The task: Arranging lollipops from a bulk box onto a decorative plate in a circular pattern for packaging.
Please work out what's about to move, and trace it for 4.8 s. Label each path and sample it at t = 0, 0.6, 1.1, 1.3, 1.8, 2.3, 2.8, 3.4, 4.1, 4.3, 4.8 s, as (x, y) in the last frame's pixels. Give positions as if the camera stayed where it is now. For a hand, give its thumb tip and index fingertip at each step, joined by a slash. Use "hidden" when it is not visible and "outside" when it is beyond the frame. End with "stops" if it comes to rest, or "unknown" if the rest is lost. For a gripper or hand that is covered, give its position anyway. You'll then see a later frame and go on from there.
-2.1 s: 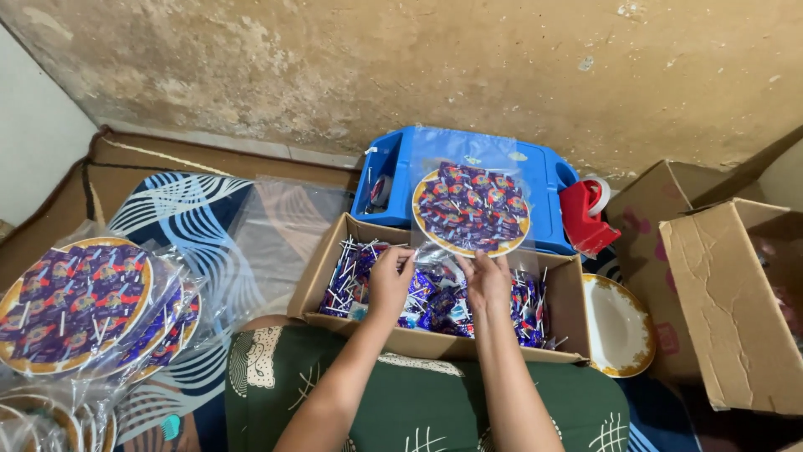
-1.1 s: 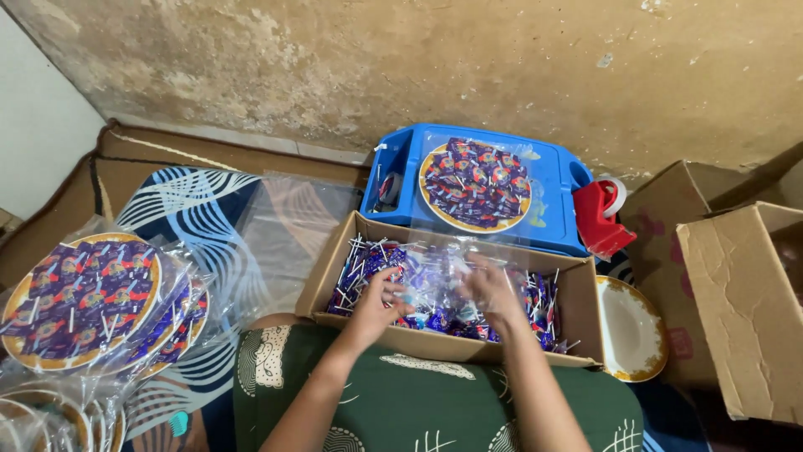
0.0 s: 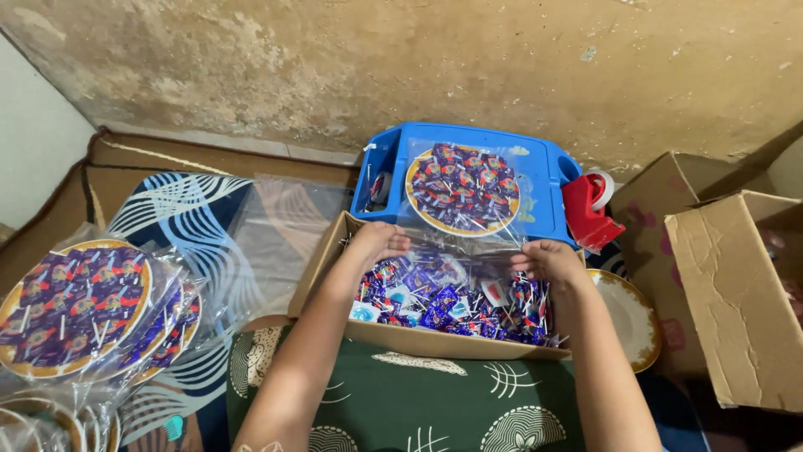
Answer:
bagged plate of purple lollipops: (463, 191) (461, 205) (458, 210) (456, 218) (453, 226) (385, 226) (178, 245) (113, 283) (93, 293) (98, 297) (98, 297)
clear plastic bag: (284, 241) (284, 241) (284, 241) (284, 241) (284, 241) (284, 241) (284, 241) (284, 241) (284, 241) (284, 241) (289, 224)
left hand: (397, 229)/(404, 231) (401, 247)/(404, 245) (390, 255)/(415, 255) (379, 238)/(410, 229) (397, 225)/(420, 232) (326, 237)/(350, 241) (114, 282)/(123, 268) (49, 332)/(29, 335) (59, 310)/(25, 301) (228, 289)/(231, 281) (285, 297)/(287, 291)
right hand: (523, 248)/(523, 248) (497, 249)/(484, 254) (475, 238)/(475, 243) (475, 246)/(476, 253) (501, 258)/(498, 235) (438, 259)/(437, 228) (242, 255)/(230, 220) (173, 278)/(162, 246) (221, 244)/(228, 230) (276, 276)/(279, 262) (299, 297)/(303, 293)

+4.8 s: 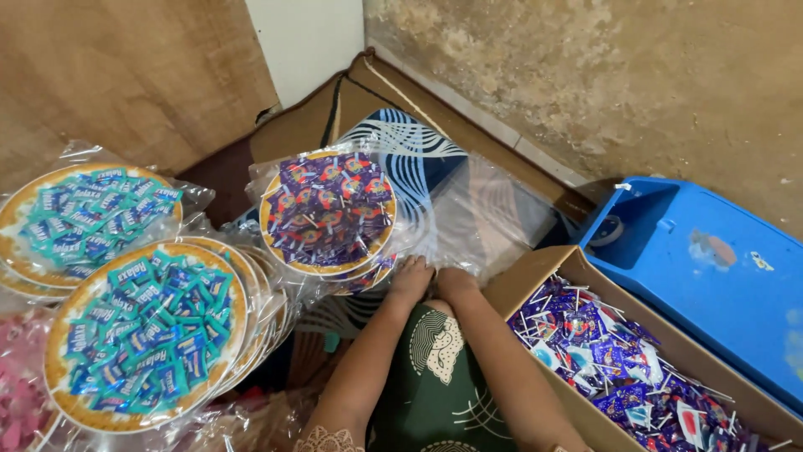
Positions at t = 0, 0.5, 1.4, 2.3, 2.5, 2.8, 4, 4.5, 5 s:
clear plastic bag: (479, 220) (485, 220) (712, 262) (719, 314) (720, 309) (717, 308) (694, 276) stops
left hand: (427, 277)/(430, 272) (445, 252)/(446, 230) (635, 321)/(618, 279) (643, 331)/(663, 309) (644, 311)/(657, 285) (629, 318)/(621, 276) outside/(792, 449) outside/(777, 438) outside
right hand: (441, 286)/(444, 282) (475, 241)/(474, 246) (735, 397)/(742, 389) (752, 439)/(779, 439) (744, 435)/(780, 428) (740, 428)/(759, 414) outside outside outside

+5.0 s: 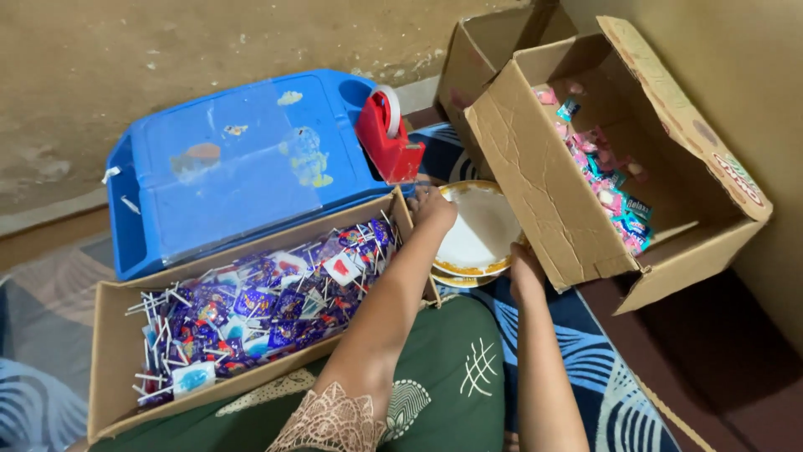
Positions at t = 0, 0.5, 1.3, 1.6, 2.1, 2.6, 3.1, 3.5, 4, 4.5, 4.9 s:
clear plastic bag: (236, 188) (236, 188) (225, 202) (217, 210) (214, 212) (210, 209) (198, 198) (205, 164) (183, 163) stops
white plate with gold rim: (477, 229) (446, 255) (302, 361) (273, 400) (249, 412) (256, 367) (256, 300) (240, 237) (215, 225) stops
left hand: (452, 203)/(433, 190) (393, 223)/(387, 197) (201, 275)/(215, 273) (182, 265)/(200, 267) (187, 276)/(202, 279) (180, 290)/(197, 278) (189, 274)/(198, 257) (188, 230)/(183, 221) (147, 260)/(143, 245) (242, 309)/(253, 299) (238, 300)/(234, 292)
right hand: (509, 238)/(522, 238) (500, 270)/(510, 250) (361, 315)/(362, 297) (333, 339)/(333, 320) (303, 353)/(309, 329) (315, 314)/(315, 280) (321, 267)/(328, 243) (307, 221)/(317, 207) (337, 207)/(333, 207) (317, 295)/(308, 287) (304, 294)/(313, 292)

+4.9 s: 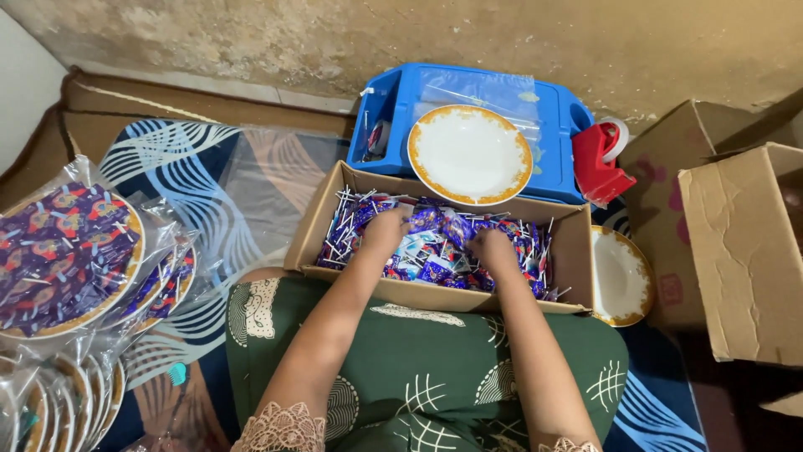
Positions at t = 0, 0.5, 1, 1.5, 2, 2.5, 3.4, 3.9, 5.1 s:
purple wrapped lollipop: hidden hidden (474, 228) (488, 169) (473, 144) stops
purple wrapped lollipop: hidden hidden hidden hidden hidden hidden (450, 214) (443, 171) (459, 140)
left hand: (409, 226)/(407, 218) (388, 238)/(387, 232) (389, 239)/(391, 236) (391, 239)/(394, 237) (395, 247)/(395, 246) (396, 239)/(395, 238) (416, 228)/(415, 227) (419, 178)/(418, 178) (371, 198)/(373, 198)
right hand: (467, 247)/(471, 250) (486, 255)/(488, 256) (502, 241)/(500, 238) (510, 182)/(511, 184) (484, 163)/(485, 162) (442, 244)/(435, 241) (457, 241)/(458, 242) (453, 244)/(451, 248) (452, 245)/(448, 253)

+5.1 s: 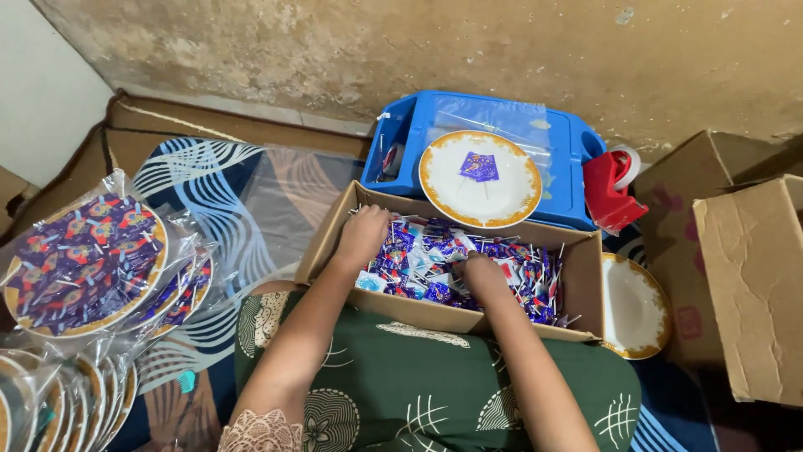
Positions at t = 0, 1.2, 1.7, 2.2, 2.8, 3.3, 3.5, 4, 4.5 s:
left hand: (385, 221)/(388, 221) (420, 261)/(417, 258) (390, 256)/(391, 253) (392, 260)/(393, 262) stops
right hand: (464, 270)/(460, 278) (463, 276)/(460, 278) (455, 264)/(455, 262) (511, 257)/(508, 256) (467, 244)/(463, 242) (441, 229)/(427, 221) (441, 226)/(435, 219) (476, 234)/(473, 231) (504, 252)/(505, 247)

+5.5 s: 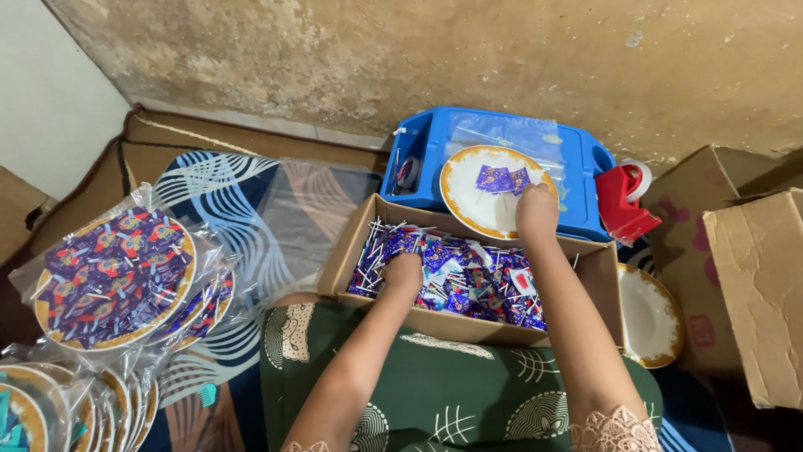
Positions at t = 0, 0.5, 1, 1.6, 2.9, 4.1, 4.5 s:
purple wrapped lollipop: (437, 256) (437, 256) (446, 253) (462, 210) (474, 177) stops
left hand: (412, 272)/(415, 272) (413, 269)/(416, 270) (418, 270)/(421, 271) (437, 214)/(435, 214) (392, 225)/(392, 233) (404, 249)/(405, 249) (415, 255)/(414, 255)
right hand: (527, 196)/(528, 200) (494, 276)/(507, 280) (531, 307)/(536, 302) (530, 306)/(537, 297) (528, 300)/(537, 295) (522, 282)/(521, 279) (541, 271)/(540, 268)

